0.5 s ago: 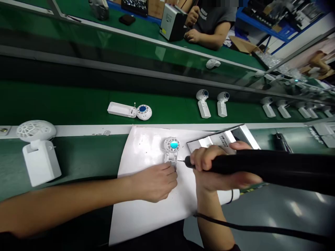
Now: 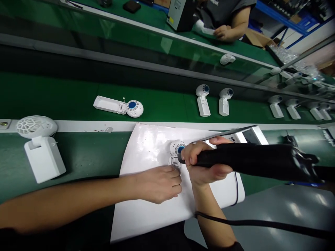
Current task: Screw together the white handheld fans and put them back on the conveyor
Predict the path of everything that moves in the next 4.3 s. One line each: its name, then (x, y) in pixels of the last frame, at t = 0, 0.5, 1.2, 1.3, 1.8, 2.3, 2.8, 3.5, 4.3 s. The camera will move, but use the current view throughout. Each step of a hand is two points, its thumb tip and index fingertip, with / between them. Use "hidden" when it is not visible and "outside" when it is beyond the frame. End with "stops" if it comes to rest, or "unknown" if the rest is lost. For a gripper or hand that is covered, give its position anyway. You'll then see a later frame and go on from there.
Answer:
black electric screwdriver: (249, 159) (269, 169) (302, 185) (284, 178) (246, 164) (301, 183) (316, 191) (251, 156) (305, 186)
white handheld fan: (176, 157) (174, 155) (176, 159) (176, 158) (178, 157) (128, 108) (104, 105) stops
white handheld fan: (203, 100) (203, 100) (203, 100) (203, 100) (203, 100) (203, 100) (159, 95) (177, 155) (174, 168)
left hand: (178, 196)/(174, 189) (177, 194)/(172, 190) (176, 194)/(171, 190) (177, 194)/(172, 190) (179, 197)/(173, 187) (107, 123)/(109, 126) (156, 112)/(153, 113) (174, 186)/(175, 187) (161, 137)/(166, 132)

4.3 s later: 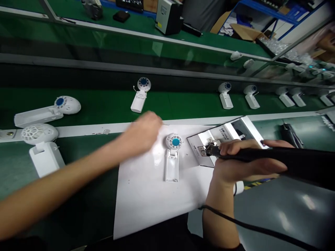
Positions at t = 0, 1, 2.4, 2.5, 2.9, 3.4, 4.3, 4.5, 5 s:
black electric screwdriver: (277, 162) (209, 140) (244, 158) (223, 153) (202, 138) (199, 142) (249, 148) (222, 143) (300, 172)
white handheld fan: (140, 95) (157, 152) (157, 153) (157, 153) (156, 153) (153, 149) (114, 108) stops
left hand: (156, 134)/(160, 130) (164, 184)/(162, 180) (164, 185)/(161, 183) (164, 185)/(161, 182) (165, 184)/(161, 182) (161, 175)/(156, 172) (174, 184)/(181, 174) stops
right hand: (297, 164)/(272, 143) (210, 155)/(182, 130) (271, 177)/(230, 136) (238, 175)/(207, 137) (189, 147)/(181, 132) (189, 154)/(184, 128) (236, 154)/(217, 136) (217, 150)/(207, 137) (313, 189)/(270, 149)

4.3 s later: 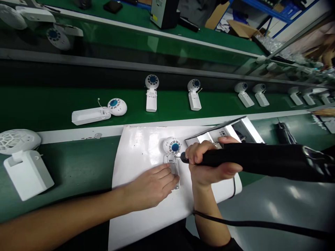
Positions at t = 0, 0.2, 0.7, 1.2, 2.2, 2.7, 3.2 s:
black electric screwdriver: (256, 158) (225, 150) (317, 189) (286, 173) outside hidden hidden
white handheld fan: (172, 160) (171, 160) (170, 160) (172, 160) (176, 167) hidden hidden
left hand: (171, 190)/(179, 178) (172, 190)/(179, 178) (170, 190)/(178, 179) (174, 190)/(178, 180) (198, 179)/(199, 172) (281, 222)/(254, 213) (285, 209)/(258, 202)
right hand: (242, 166)/(218, 142) (220, 160)/(207, 142) outside/(279, 159) (272, 179)/(237, 149) outside unknown

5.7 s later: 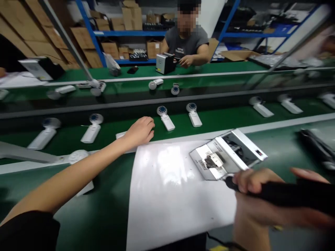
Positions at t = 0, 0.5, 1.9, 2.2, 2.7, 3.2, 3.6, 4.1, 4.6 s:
black electric screwdriver: hidden (272, 185) (204, 162) (247, 161) (204, 153) (207, 154) (194, 151) (285, 222) (235, 197)
white handheld fan: (128, 135) (100, 137) (100, 137) (100, 137) (100, 137) (100, 137) (100, 137) hidden hidden
white handheld fan: (165, 118) (161, 134) (169, 167) (168, 167) (169, 167) (168, 167) (170, 170) (153, 128) (84, 137)
left hand: (150, 132)/(151, 128) (168, 150)/(168, 150) (179, 203)/(176, 202) (179, 202)/(174, 202) (180, 203)/(175, 201) (180, 203)/(175, 201) (182, 205)/(176, 194) (142, 133)/(142, 133) (176, 161)/(182, 155)

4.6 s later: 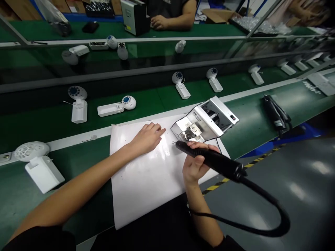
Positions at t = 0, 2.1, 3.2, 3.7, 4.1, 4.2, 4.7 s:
black electric screwdriver: (212, 160) hidden (276, 145) (206, 132) (181, 127) (176, 127) (219, 130)
white handheld fan: (40, 166) (40, 166) (144, 148) (161, 149) stops

